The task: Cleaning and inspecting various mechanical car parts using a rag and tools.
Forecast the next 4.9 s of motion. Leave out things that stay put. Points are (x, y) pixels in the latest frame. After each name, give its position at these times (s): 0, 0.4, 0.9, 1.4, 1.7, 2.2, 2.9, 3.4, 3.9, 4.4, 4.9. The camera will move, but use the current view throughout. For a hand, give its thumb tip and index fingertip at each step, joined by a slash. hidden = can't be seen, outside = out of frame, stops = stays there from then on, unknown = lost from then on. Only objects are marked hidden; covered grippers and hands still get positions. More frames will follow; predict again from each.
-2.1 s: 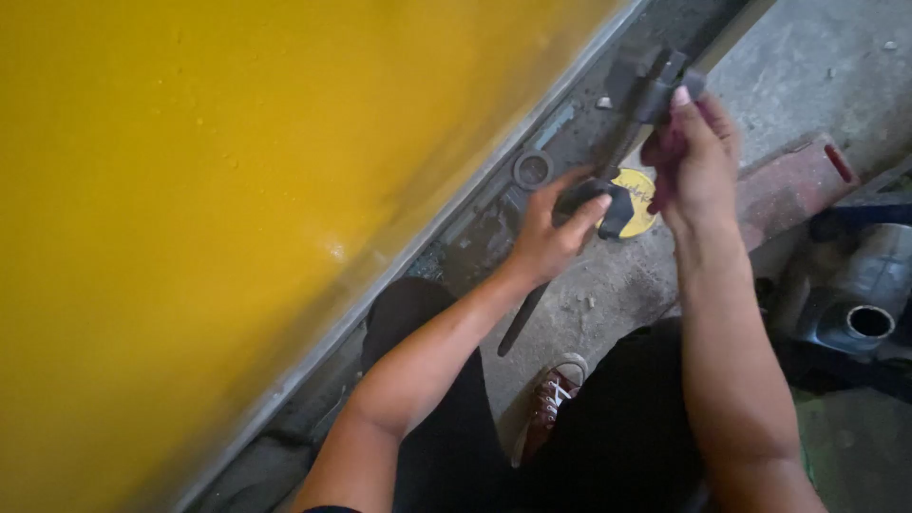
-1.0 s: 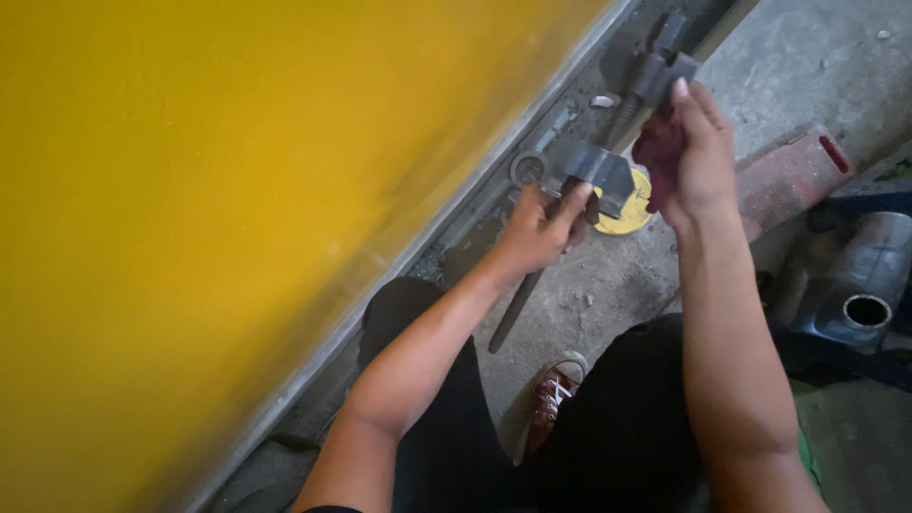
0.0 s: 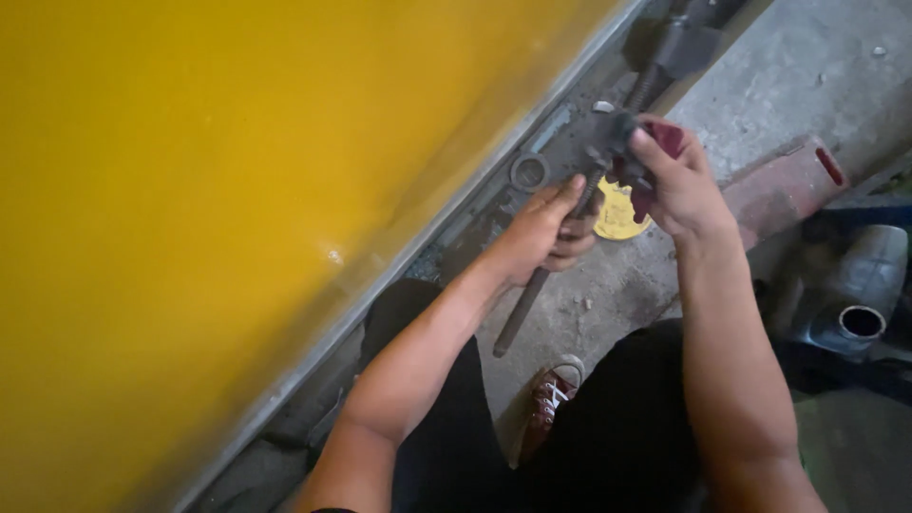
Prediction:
metal coil spring compressor: (590, 185) (578, 187) (581, 188) (583, 183) (570, 183) (566, 183) (558, 181) (548, 180) (576, 197) (568, 210) (564, 200)
maroon rag: (658, 154) (683, 156) (636, 150) (636, 176) (621, 165) (640, 160) (629, 175) (593, 196) (607, 156) (580, 185) (590, 153)
left hand: (578, 178)/(597, 211) (559, 177)/(579, 213) (566, 179)/(579, 218) (571, 181)/(584, 220) (556, 177)/(569, 218) (552, 178)/(569, 222) (543, 177)/(560, 217) (539, 171)/(556, 205) (570, 191)/(582, 232) (573, 202)/(576, 188) (570, 202)/(563, 174)
right hand: (636, 133)/(617, 130) (673, 107)/(661, 125) (601, 161)/(597, 137) (625, 127)/(613, 128) (604, 129)/(590, 149) (682, 116)/(647, 146) (614, 181)/(608, 169) (578, 200)/(567, 177) (593, 159)/(597, 135) (573, 197)/(564, 163) (600, 166)/(593, 125)

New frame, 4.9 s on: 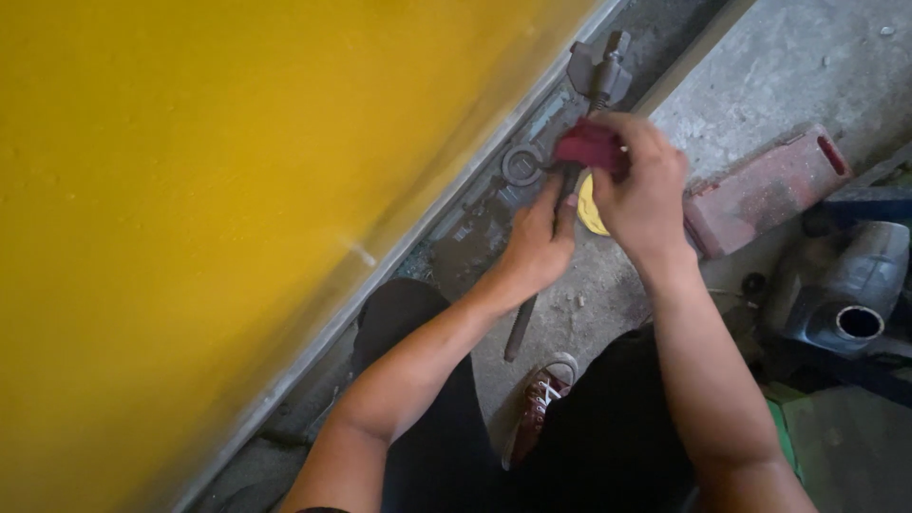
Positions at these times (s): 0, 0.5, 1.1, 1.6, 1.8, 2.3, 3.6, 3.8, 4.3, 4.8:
metal coil spring compressor: (566, 195) (565, 193) (580, 192) (588, 193) (594, 191) (609, 202) (589, 182) (616, 198) (601, 188) (619, 200)
maroon rag: (593, 148) (573, 177) (626, 134) (643, 133) (645, 131) (753, 88) (652, 167) (736, 125) (697, 135) (731, 107)
left hand: (572, 198)/(565, 169) (564, 209)/(564, 202) (581, 208)/(585, 182) (587, 210)/(591, 179) (592, 209)/(588, 178) (597, 228)/(607, 193) (580, 193)/(599, 161) (601, 218)/(624, 184) (587, 207)/(603, 169) (610, 222)/(621, 187)
right hand: (602, 161)/(596, 119) (566, 186)/(568, 153) (612, 138)/(621, 114) (650, 116)/(637, 100) (654, 114)/(645, 97) (743, 85)/(736, 80) (639, 140)/(646, 132) (720, 107)/(745, 73) (682, 127)/(675, 105) (723, 109)/(738, 81)

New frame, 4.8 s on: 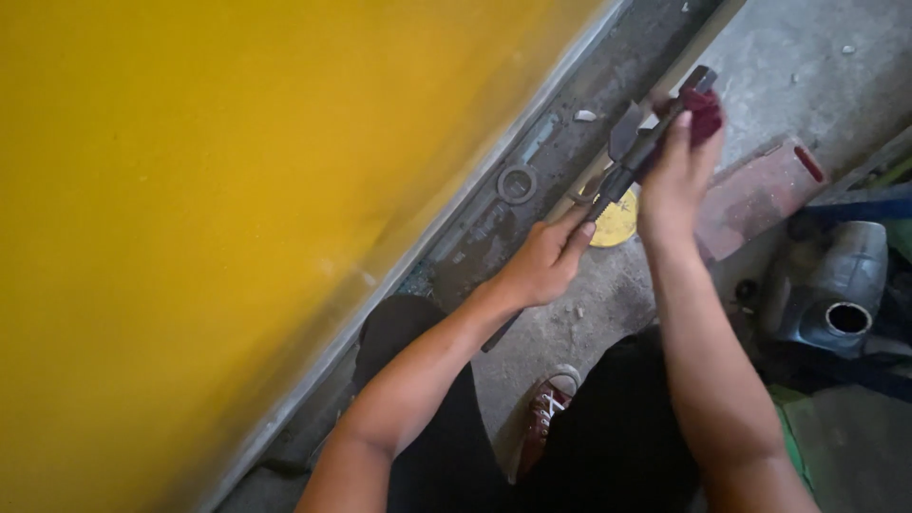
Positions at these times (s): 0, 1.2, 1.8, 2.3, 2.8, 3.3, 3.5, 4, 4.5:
metal coil spring compressor: (598, 207) (575, 217) (575, 211) (568, 211) (598, 215) (624, 225) (593, 203) (573, 187) (557, 188)
maroon rag: (698, 115) (651, 111) (676, 83) (660, 85) (680, 103) (762, 86) (773, 115) (636, 132) (595, 114)
left hand: (591, 228)/(600, 195) (579, 218)/(594, 191) (572, 218)/(586, 181) (565, 213)/(575, 175) (577, 225)/(610, 199) (600, 239)/(632, 207) (577, 213)/(604, 189) (556, 201)/(579, 167) (547, 193)/(566, 156)
right hand: (691, 117)/(703, 91) (666, 134)/(671, 101) (691, 102)/(697, 82) (656, 110)/(666, 90) (684, 123)/(676, 100) (757, 102)/(769, 73) (737, 120)/(778, 101) (638, 129)/(646, 101) (602, 164)/(608, 139)

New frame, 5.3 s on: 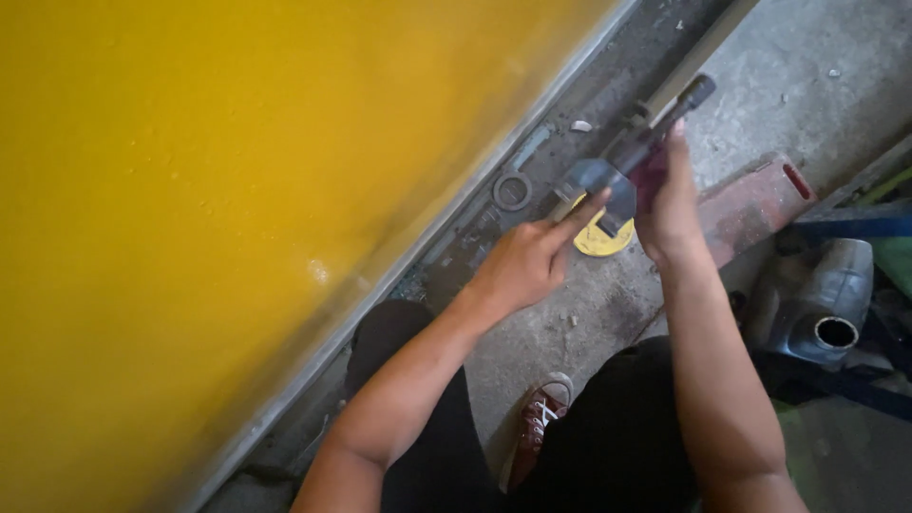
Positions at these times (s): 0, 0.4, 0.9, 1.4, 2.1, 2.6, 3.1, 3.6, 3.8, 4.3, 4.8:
metal coil spring compressor: (577, 207) (572, 217) (583, 228) (524, 224) (549, 236) (549, 231) (538, 235) (538, 234) (540, 231) (536, 235) (531, 232)
maroon rag: (651, 171) (641, 162) (638, 165) (573, 176) (589, 196) (599, 209) (603, 180) (648, 158) (706, 155) (572, 185) (576, 171)
left hand: (574, 240)/(603, 188) (561, 247)/(600, 209) (610, 266)/(579, 167) (522, 199)/(514, 255) (575, 233)/(566, 186) (568, 234)/(559, 165) (559, 210)/(566, 221) (544, 202)/(534, 251) (547, 203)/(530, 253) (556, 210)/(552, 247) (541, 204)/(538, 245)
right hand: (674, 130)/(632, 135) (607, 158)/(606, 150) (594, 166)/(609, 148) (562, 190)/(569, 183) (583, 187)/(585, 181) (628, 160)/(581, 179) (626, 149)/(585, 155) (693, 136)/(638, 130) (760, 158)/(739, 128) (572, 188)/(573, 168) (585, 206)/(579, 183)

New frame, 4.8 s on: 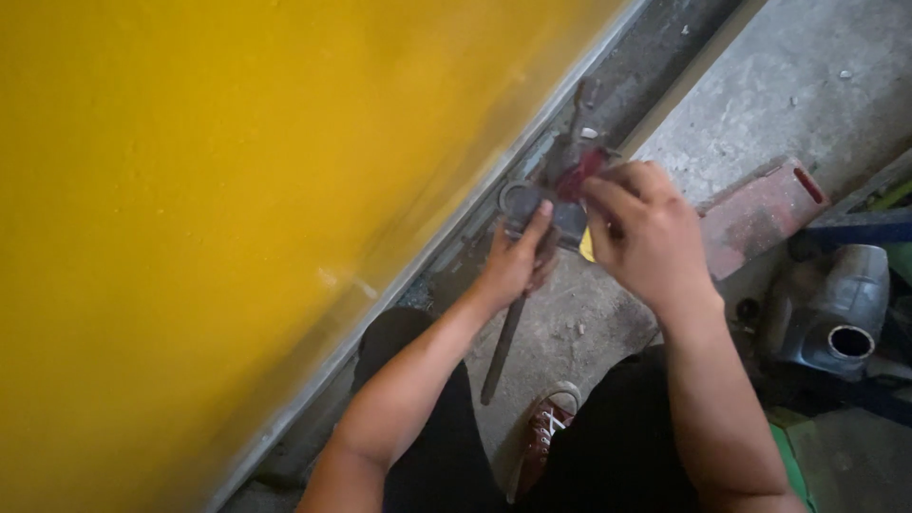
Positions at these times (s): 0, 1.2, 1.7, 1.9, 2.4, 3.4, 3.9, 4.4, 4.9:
metal coil spring compressor: (537, 235) (533, 234) (538, 253) (532, 245) (541, 235) (563, 228) (569, 225) (588, 218) (632, 236)
maroon rag: (581, 174) (647, 186) (545, 216) (522, 226) (541, 226) (513, 378) (556, 265) (586, 290) (601, 295)
left hand: (547, 207)/(544, 248) (550, 194)/(560, 209) (552, 207)/(572, 204) (511, 164)/(571, 152) (521, 163)/(561, 144) (555, 159)/(583, 135) (560, 163)/(590, 138) (585, 170)/(610, 138) (630, 211)/(634, 167)
right hand: (591, 209)/(584, 186) (665, 176)/(662, 188) (549, 234)/(541, 191) (538, 245)/(525, 198) (551, 267)/(540, 208) (544, 423)/(510, 386) (561, 302)/(556, 259) (614, 272)/(600, 258) (627, 259)/(600, 273)

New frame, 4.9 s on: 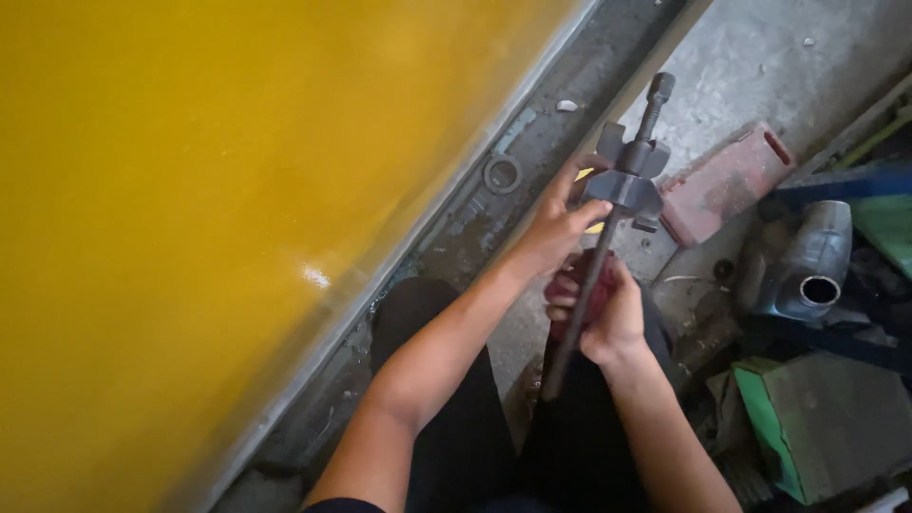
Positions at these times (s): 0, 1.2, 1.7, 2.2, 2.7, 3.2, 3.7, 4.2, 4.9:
metal coil spring compressor: (608, 231) (595, 206) (574, 207) (575, 229) (577, 226) (554, 219) (593, 243) (604, 249) (595, 265)
maroon rag: (581, 289) (586, 240) (602, 323) (594, 290) (582, 280) (621, 419) (638, 196) (639, 162) (657, 198)
left hand: (606, 206)/(607, 164) (592, 158)/(591, 123) (566, 143)/(577, 127) (568, 160)/(579, 162) (579, 153)/(596, 127) (540, 130)/(566, 148) (610, 211)/(618, 156) (624, 221)/(618, 160) (630, 253)/(629, 180)
right hand: (604, 254)/(580, 268) (589, 245)/(611, 199) (606, 342)/(625, 303) (614, 296)/(595, 293) (597, 260)/(568, 263) (647, 398)/(614, 383) (639, 203)/(656, 207) (629, 170)/(647, 169) (669, 136)/(674, 148)

